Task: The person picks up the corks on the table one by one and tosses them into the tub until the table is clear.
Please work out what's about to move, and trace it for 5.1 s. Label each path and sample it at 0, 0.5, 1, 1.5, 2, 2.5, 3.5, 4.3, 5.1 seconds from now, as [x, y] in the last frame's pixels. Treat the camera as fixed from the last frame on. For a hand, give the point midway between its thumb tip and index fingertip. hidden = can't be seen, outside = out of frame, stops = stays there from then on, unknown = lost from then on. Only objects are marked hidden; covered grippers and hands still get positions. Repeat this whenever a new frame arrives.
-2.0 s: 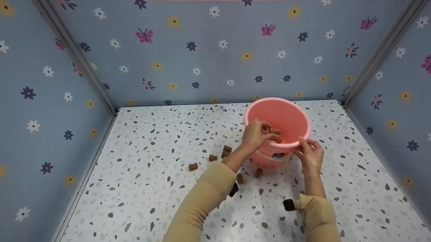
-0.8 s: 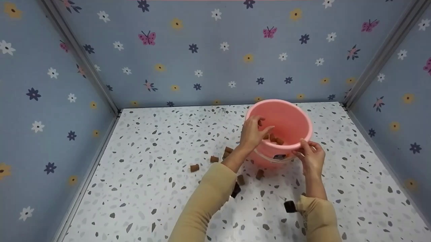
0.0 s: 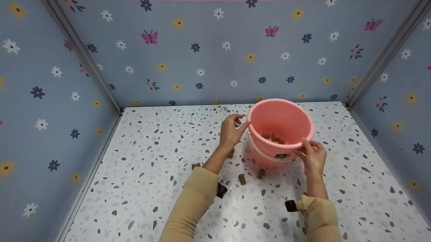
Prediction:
brown cork: [196, 166] [196, 166] [196, 166] [196, 166] [196, 166] [196, 166] [196, 167] [196, 165] [202, 158]
left hand: [242, 117] [229, 124] [216, 134] [205, 143] [196, 152] [192, 159] [191, 163] [191, 162] [197, 155]

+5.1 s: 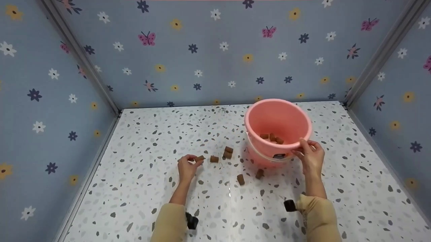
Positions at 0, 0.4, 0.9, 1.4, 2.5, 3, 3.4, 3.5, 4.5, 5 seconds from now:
brown cork: [200, 159] [208, 151] [219, 144] [230, 139] [257, 126] [263, 125] hidden hidden hidden hidden
left hand: [195, 156] [204, 149] [215, 143] [226, 137] [252, 124] [258, 123] [259, 121] [259, 120] [244, 125] [237, 134]

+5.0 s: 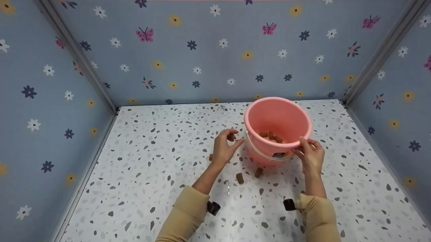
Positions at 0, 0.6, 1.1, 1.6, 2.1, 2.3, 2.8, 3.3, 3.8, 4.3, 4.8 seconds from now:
brown cork: [240, 178] [240, 178] [240, 178] [240, 178] [239, 177] [239, 177] [240, 177] [241, 175] [242, 169] [247, 163] [251, 151]
left hand: [236, 133] [234, 149] [235, 162] [235, 171] [236, 174] [236, 175] [236, 175] [238, 173] [240, 167] [243, 160] [249, 149]

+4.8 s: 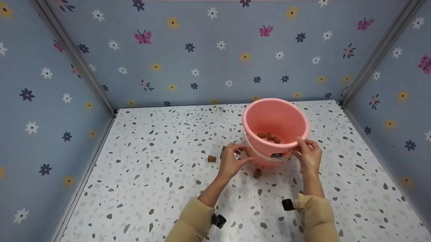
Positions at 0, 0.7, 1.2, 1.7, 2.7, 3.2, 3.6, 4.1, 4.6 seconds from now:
brown cork: [249, 152] [259, 134] [263, 126] hidden hidden hidden hidden hidden hidden
left hand: [247, 149] [257, 132] [260, 124] [259, 122] [239, 121] [224, 130] [216, 137] [210, 146] [208, 153]

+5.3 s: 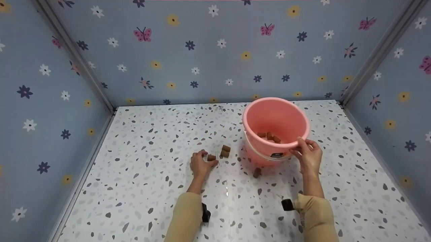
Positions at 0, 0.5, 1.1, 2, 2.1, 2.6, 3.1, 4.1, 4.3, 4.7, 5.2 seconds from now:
brown cork: [211, 158] [211, 158] [211, 158] [214, 148] [215, 147] [222, 139] [233, 132] [260, 126] [262, 126] hidden hidden
left hand: [208, 154] [208, 155] [208, 155] [210, 145] [211, 143] [219, 135] [229, 129] [257, 123] stops

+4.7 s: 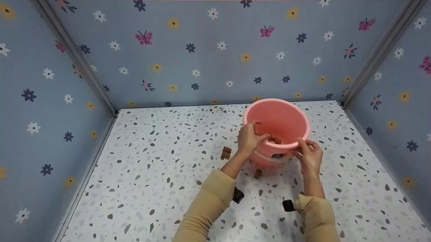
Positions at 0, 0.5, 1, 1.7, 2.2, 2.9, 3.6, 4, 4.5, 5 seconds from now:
left hand: [260, 125] [257, 123] [247, 123] [238, 138] [243, 152] [249, 164] [252, 172] stops

